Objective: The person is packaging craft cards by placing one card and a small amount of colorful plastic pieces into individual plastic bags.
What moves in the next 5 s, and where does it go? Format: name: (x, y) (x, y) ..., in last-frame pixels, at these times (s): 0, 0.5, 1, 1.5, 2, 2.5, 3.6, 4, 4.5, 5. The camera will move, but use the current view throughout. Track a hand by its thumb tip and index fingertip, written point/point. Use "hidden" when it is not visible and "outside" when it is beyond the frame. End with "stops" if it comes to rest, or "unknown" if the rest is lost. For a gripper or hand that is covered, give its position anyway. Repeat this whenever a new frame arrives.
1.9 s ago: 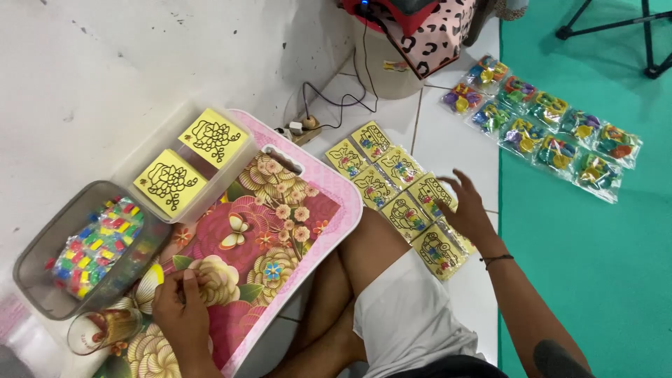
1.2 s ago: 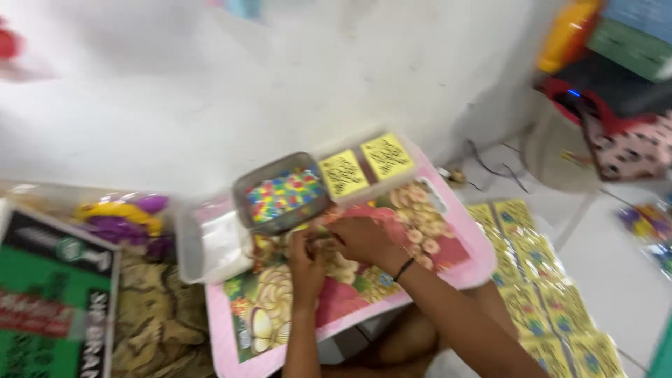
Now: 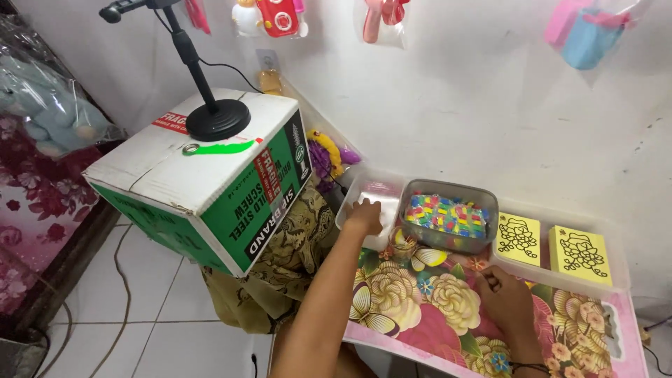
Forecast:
clear plastic bag: (378, 205) (383, 208) (480, 245) (502, 279) (496, 278) (495, 275) (505, 270) (496, 272) (504, 278) (500, 278)
left hand: (372, 226)/(374, 210) (384, 198)/(391, 192) (473, 245)/(493, 237) (487, 284)/(498, 287) (475, 280)/(472, 253) (482, 270)/(477, 275) (482, 266)/(482, 280) (456, 247)/(473, 278) (482, 271)/(480, 275) (472, 267)/(469, 273)
right hand: (480, 280)/(481, 282) (482, 278)/(483, 279) (510, 275)/(492, 280) (512, 274)/(507, 271) (540, 271)/(537, 268) (539, 272)/(533, 276) (532, 268)/(521, 264) (547, 270)/(520, 264) (564, 272)/(536, 269) (573, 253)/(573, 256)

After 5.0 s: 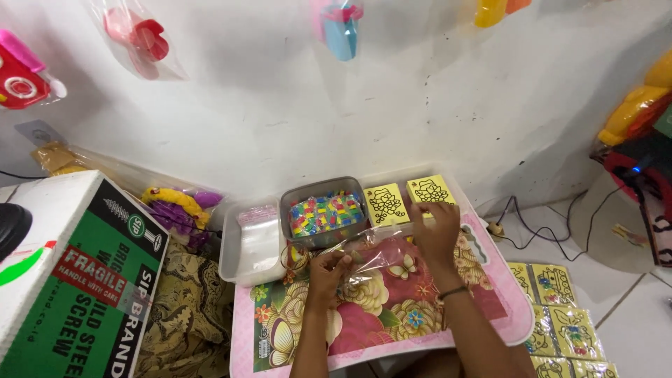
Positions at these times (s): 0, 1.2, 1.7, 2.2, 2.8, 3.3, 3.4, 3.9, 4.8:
yellow picture card: (385, 205) (388, 191) (424, 218) (419, 231) (403, 243) (399, 251) (396, 253) (388, 250) (375, 249)
right hand: (413, 206)/(413, 209) (408, 195)/(411, 196) (459, 210)/(453, 213) (456, 217)/(446, 223) (432, 224)/(423, 226) (393, 248)/(407, 224) (394, 248)/(406, 226) (398, 240)/(401, 239) (398, 244)/(402, 236)

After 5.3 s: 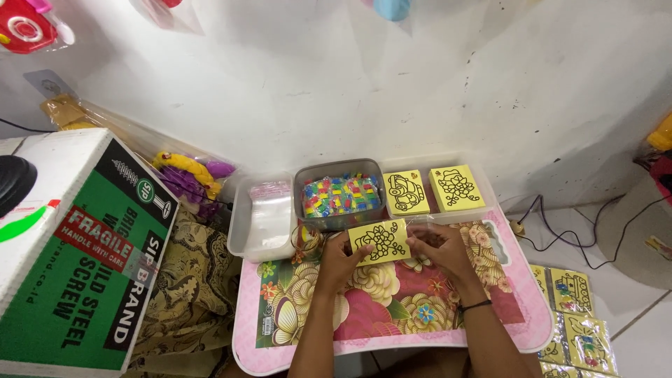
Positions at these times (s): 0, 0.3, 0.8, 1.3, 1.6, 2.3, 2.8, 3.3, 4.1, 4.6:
clear plastic bag: (391, 240) (392, 244) (396, 244) (394, 245) (393, 244) (391, 244) (381, 247) (371, 247) (386, 242) (387, 241)
bunch of colorful plastic pieces: hidden hidden hidden hidden hidden hidden hidden (328, 200) (395, 185) (438, 236)
left hand: (371, 245)/(369, 239) (371, 249)/(369, 242) (371, 252)/(371, 247) (371, 251)/(372, 250) (362, 244)/(370, 245) (360, 245)/(368, 246) (354, 243)/(362, 249) (350, 242)/(358, 247) (357, 242)/(363, 241) (355, 240)/(362, 235)
right hand: (407, 242)/(407, 232) (405, 246)/(407, 234) (405, 246)/(408, 239) (405, 243)/(410, 236) (410, 237)/(411, 234) (442, 221)/(437, 232) (375, 198)/(372, 204) (320, 200)/(351, 221) (393, 187)/(391, 171) (440, 239)/(448, 206)

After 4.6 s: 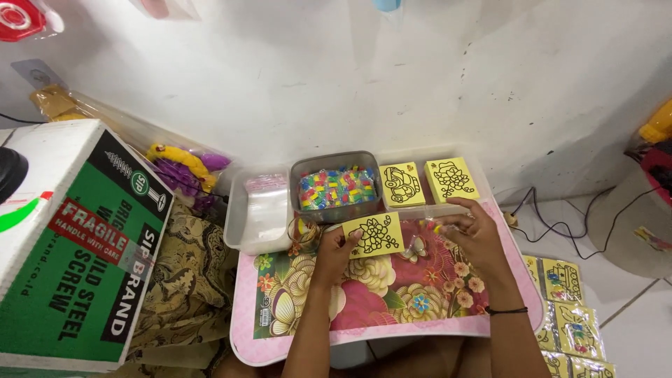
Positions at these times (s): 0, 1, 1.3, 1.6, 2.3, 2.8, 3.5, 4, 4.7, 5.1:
clear plastic bag: (388, 233) (391, 250) (394, 251) (393, 250) (397, 252) (398, 252) (397, 251) (398, 247) (389, 233) (385, 233)
yellow picture card: (373, 235) (378, 250) (381, 251) (380, 250) (384, 252) (386, 252) (385, 251) (384, 247) (375, 235) (372, 235)
bunch of colorful plastic pieces: (439, 228) (380, 242) (373, 239) (380, 238) (377, 239) (377, 240) (376, 237) (376, 235) (364, 223) (362, 223)
left hand: (356, 233)/(362, 228) (362, 244)/(368, 240) (365, 245)/(370, 242) (365, 245)/(370, 239) (368, 247)/(373, 252) (368, 249)/(372, 251) (369, 245)/(375, 248) (369, 244)/(375, 246) (357, 228)/(365, 241) (353, 230)/(362, 237)
right hand: (442, 230)/(449, 198) (393, 250)/(395, 236) (384, 240)/(396, 244) (396, 242)/(398, 240) (389, 240)/(391, 237) (389, 243)/(392, 240) (391, 240)/(393, 234) (397, 232)/(400, 237) (435, 216)/(431, 223) (447, 214)/(439, 226)

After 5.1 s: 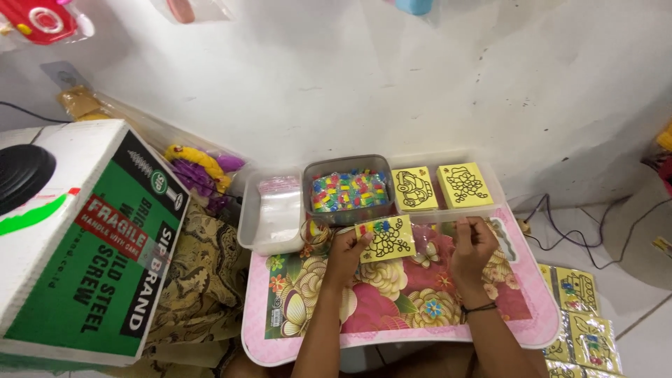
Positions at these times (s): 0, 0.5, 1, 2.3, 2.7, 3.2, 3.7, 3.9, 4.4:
left hand: (366, 234)/(375, 240) (355, 239)/(363, 240) (347, 241)/(356, 241) (322, 296)/(330, 297) (346, 259)/(356, 259) (361, 239)/(370, 240) (366, 240)/(373, 240) stops
right hand: (461, 219)/(453, 231) (339, 239)/(309, 230) (327, 239)/(317, 237) (327, 239)/(314, 233) (323, 242)/(317, 242) (318, 236)/(319, 236) (389, 203)/(392, 200) (448, 211)/(452, 211) (461, 228)/(462, 228)

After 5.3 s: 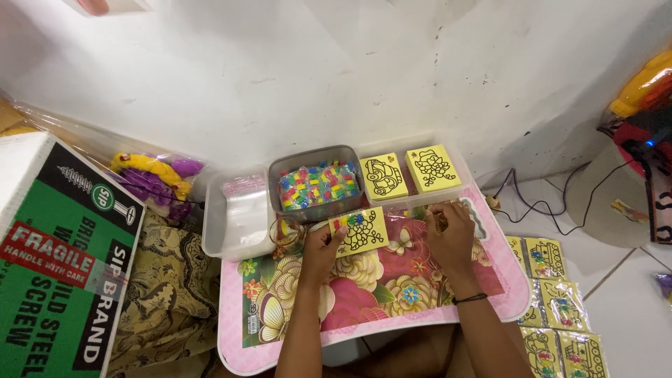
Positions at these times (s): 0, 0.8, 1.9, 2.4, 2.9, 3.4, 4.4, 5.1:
left hand: (341, 227)/(351, 233) (341, 229)/(350, 233) (341, 228)/(351, 229) (341, 228)/(350, 230) (343, 226)/(353, 238) (343, 226)/(351, 240) (340, 226)/(350, 228) (345, 228)/(342, 249)
right hand: (427, 214)/(429, 211) (429, 214)/(429, 213) (425, 221)/(424, 216) (425, 217)/(424, 211) (423, 215)/(423, 209) (425, 213)/(423, 207) (422, 218)/(421, 214) (400, 237)/(401, 231)

